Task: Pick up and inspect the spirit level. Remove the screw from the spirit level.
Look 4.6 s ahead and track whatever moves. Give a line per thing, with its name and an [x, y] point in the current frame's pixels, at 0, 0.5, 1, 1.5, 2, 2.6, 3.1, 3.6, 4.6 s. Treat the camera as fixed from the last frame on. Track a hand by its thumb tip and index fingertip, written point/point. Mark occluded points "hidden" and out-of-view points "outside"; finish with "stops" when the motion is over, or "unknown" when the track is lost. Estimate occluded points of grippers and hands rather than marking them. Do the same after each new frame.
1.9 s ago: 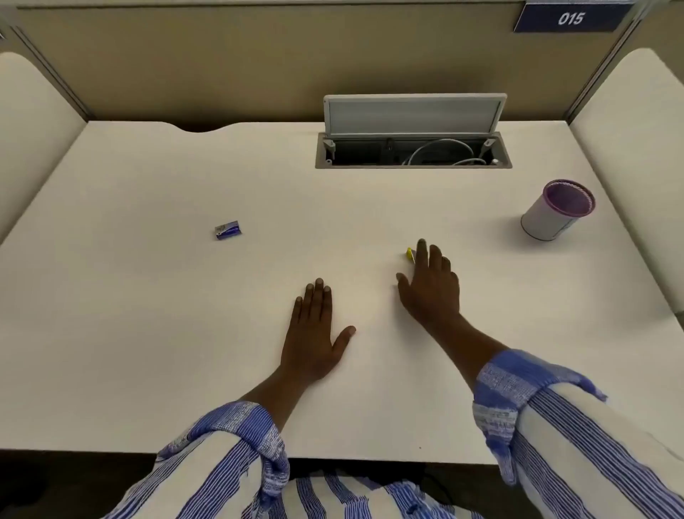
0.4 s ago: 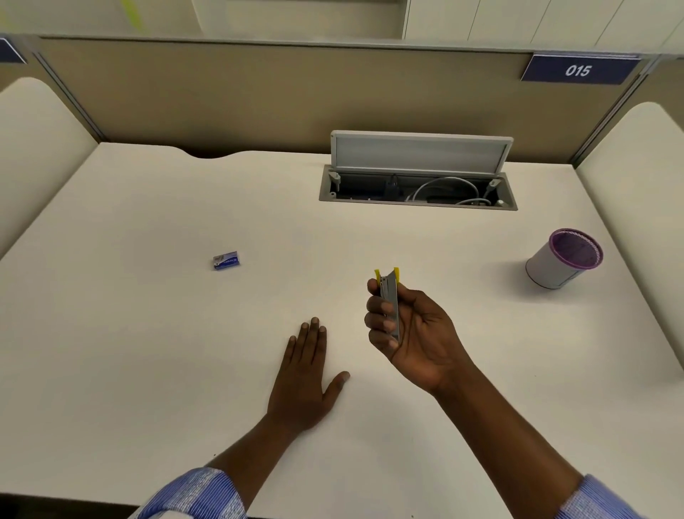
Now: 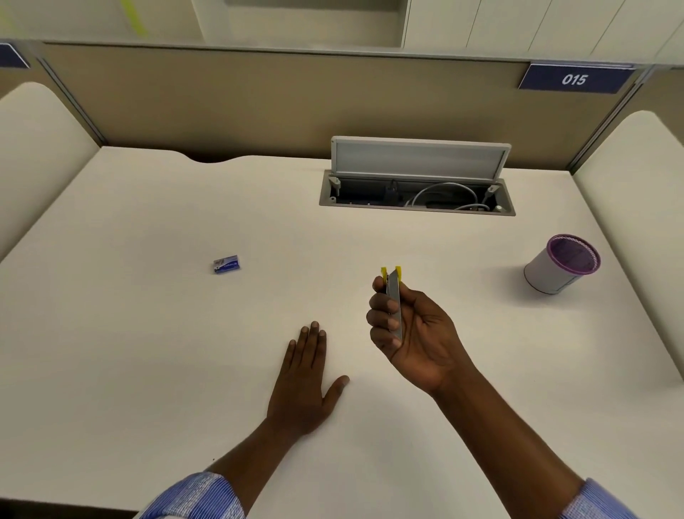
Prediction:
grey stapler with yellow tips: [393, 304] [404, 293] [401, 292] [403, 291] [419, 294] [404, 275] [405, 283] [396, 318] [386, 306]
left hand: [342, 374]/[321, 331] [343, 374]/[320, 332] [343, 374]/[320, 332] [342, 374]/[320, 332] [342, 374]/[320, 333] [341, 373]/[320, 333] [348, 356]/[325, 324] [380, 284]/[392, 287] [380, 338]/[387, 335]
right hand: [392, 290]/[372, 285] [400, 279]/[381, 274] [399, 276]/[368, 272] [408, 273]/[371, 267] [416, 273]/[392, 272] [392, 288]/[401, 265] [394, 291]/[405, 272] [399, 298]/[374, 304] [385, 285]/[372, 285]

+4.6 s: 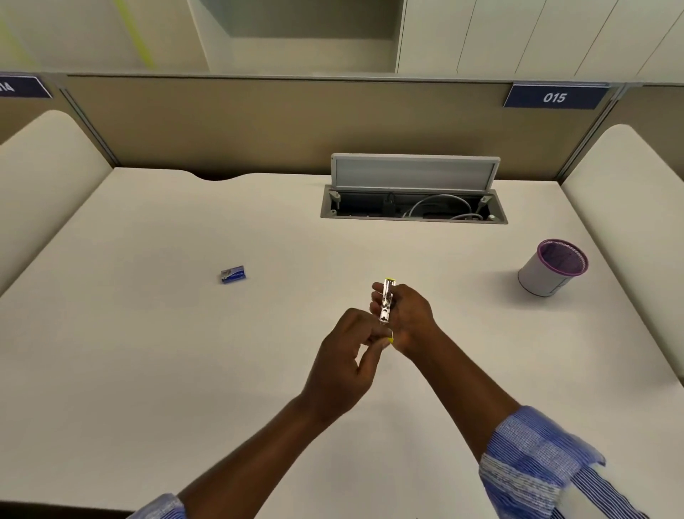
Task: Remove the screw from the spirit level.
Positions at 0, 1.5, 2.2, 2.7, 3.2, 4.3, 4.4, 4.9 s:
grey stapler with yellow tips: [386, 307] [380, 340] [380, 349] [381, 349] [373, 303] [394, 344] [395, 346] [410, 339]
tiny metal staple piece: hidden hidden hidden hidden hidden [342, 349] [339, 351] [333, 360]
left hand: [381, 336]/[387, 333] [366, 317]/[377, 301] [367, 321]/[375, 314] [372, 334]/[380, 336] [330, 287]/[361, 297] [324, 313]/[354, 325] [322, 316]/[352, 329] [308, 317]/[344, 336]
right hand: [384, 289]/[372, 289] [373, 307]/[366, 317] [376, 311]/[365, 320] [376, 307]/[365, 316] [375, 302]/[359, 299] [389, 308]/[373, 311] [392, 312]/[377, 316] [401, 310]/[395, 316]

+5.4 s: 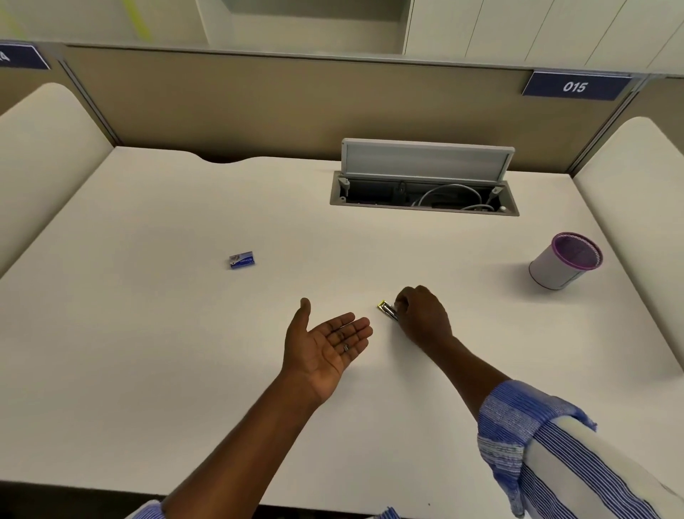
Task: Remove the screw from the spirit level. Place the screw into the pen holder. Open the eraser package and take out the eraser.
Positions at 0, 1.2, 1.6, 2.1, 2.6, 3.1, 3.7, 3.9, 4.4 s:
grey stapler with yellow tips: [391, 312] [413, 328] stops
left hand: [312, 300]/[354, 321] [343, 280]/[370, 300] [378, 274]/[399, 291] [382, 280]/[375, 269] [393, 322]/[371, 270] [395, 321]/[373, 268] [395, 320]/[372, 267] [396, 320]/[373, 268] [374, 326]/[360, 288]
right hand: [404, 303]/[401, 309] [389, 332]/[381, 325] [413, 323]/[410, 317] [473, 291]/[475, 285] [570, 239]/[567, 234] [580, 251]/[575, 249] [568, 235]/[564, 233] [489, 272]/[492, 271] [390, 323]/[407, 294]

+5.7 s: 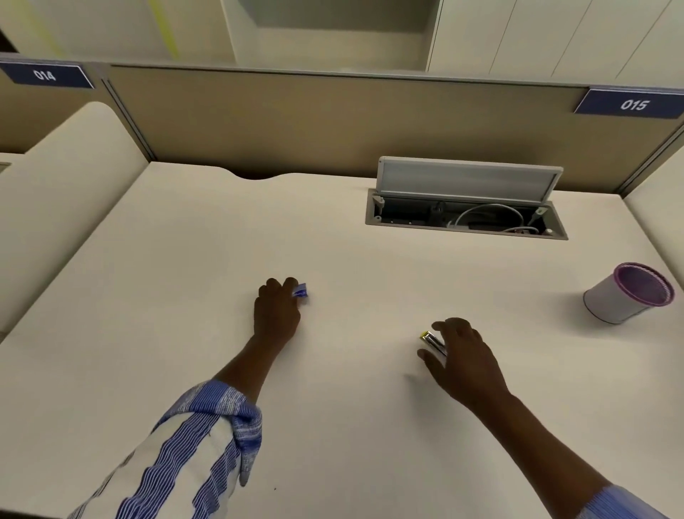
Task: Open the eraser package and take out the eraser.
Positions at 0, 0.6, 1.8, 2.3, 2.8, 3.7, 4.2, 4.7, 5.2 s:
small blue staple box: [298, 291] [392, 353] [381, 361] [376, 359] [374, 364] [373, 372] [371, 368] stops
left hand: [292, 299]/[292, 287] [384, 362]/[392, 339] [361, 351]/[369, 356] [355, 350]/[361, 355] [352, 354]/[360, 359] [351, 360]/[359, 366] [350, 359]/[358, 367] [352, 357]/[359, 364] [355, 355]/[362, 361]
right hand: [422, 355]/[436, 329] [409, 351]/[399, 349] [402, 362]/[399, 349] [417, 356]/[411, 346] [408, 366]/[410, 363] [413, 365]/[397, 364] [423, 354]/[408, 357] [435, 345]/[433, 348] [408, 357]/[402, 351]

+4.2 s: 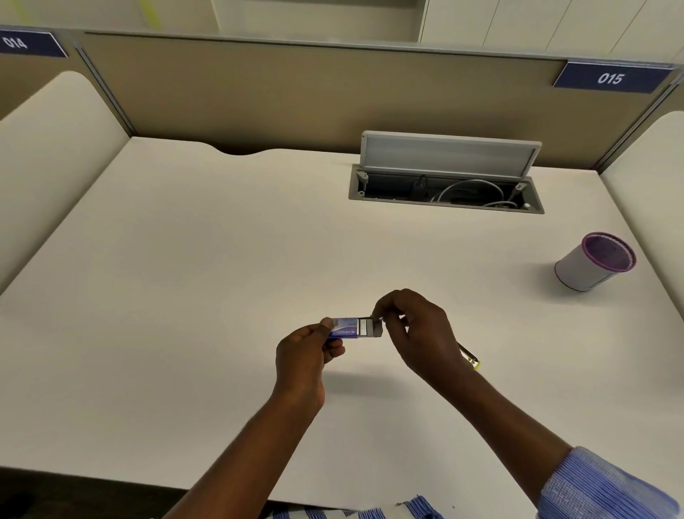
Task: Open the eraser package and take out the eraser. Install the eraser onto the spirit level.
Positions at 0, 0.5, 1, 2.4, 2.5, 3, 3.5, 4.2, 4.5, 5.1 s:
small blue staple box: [346, 327] [348, 325] [349, 324] [356, 329] [357, 330] [354, 325] [292, 265] stops
left hand: [327, 321]/[334, 327] [329, 319]/[336, 325] [332, 316]/[338, 322] [339, 326]/[332, 323] [341, 326]/[334, 324] [341, 321]/[332, 318] [285, 260]/[279, 257] [331, 283]/[333, 283] [374, 351]/[380, 336] [373, 350]/[391, 350]
right hand: [395, 313]/[380, 316] [408, 306]/[405, 308] [382, 318]/[377, 312] [382, 318]/[380, 320] [381, 319]/[380, 323] [378, 317]/[371, 324] [381, 347]/[375, 350] [412, 305]/[373, 323] [423, 300]/[370, 316] [419, 332]/[416, 338]

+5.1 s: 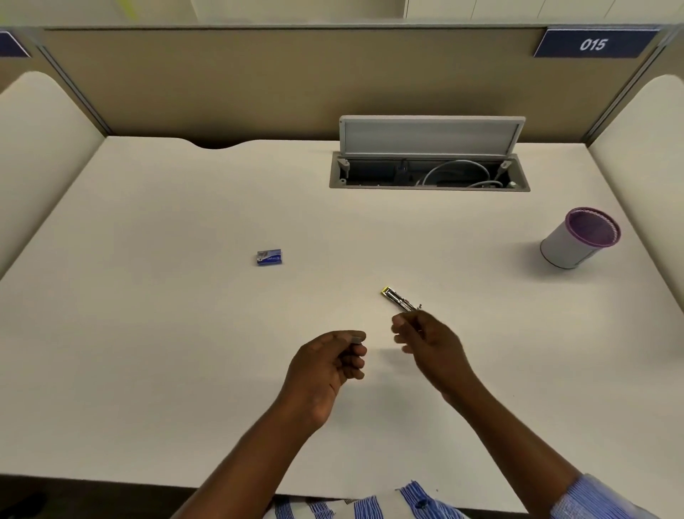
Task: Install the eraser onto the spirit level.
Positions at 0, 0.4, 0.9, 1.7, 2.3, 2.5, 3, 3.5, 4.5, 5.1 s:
grey stapler with yellow tips: [404, 304] [421, 315] [414, 333] [400, 338] [393, 355] [394, 359] [391, 364] [388, 361] [389, 373] [408, 361]
short silver strip of staples: [356, 340] [371, 349] [367, 349] [370, 336] [373, 325] [376, 330] [377, 340] hidden hidden hidden
left hand: [348, 340]/[366, 340] [361, 349]/[374, 349] [355, 348]/[368, 347] [366, 303]/[371, 310] [362, 311]/[365, 319] [363, 313]/[367, 322] [366, 322]/[369, 328] [342, 358]/[373, 340] [351, 354]/[363, 335] [353, 350]/[370, 342]
right hand: [396, 320]/[394, 326] [414, 328]/[425, 311] [408, 326]/[407, 327] [386, 341]/[394, 328] [381, 350]/[389, 337] [379, 350]/[388, 338] [375, 353]/[386, 339] [378, 357]/[387, 343] [384, 366]/[390, 352] [412, 357]/[410, 332]

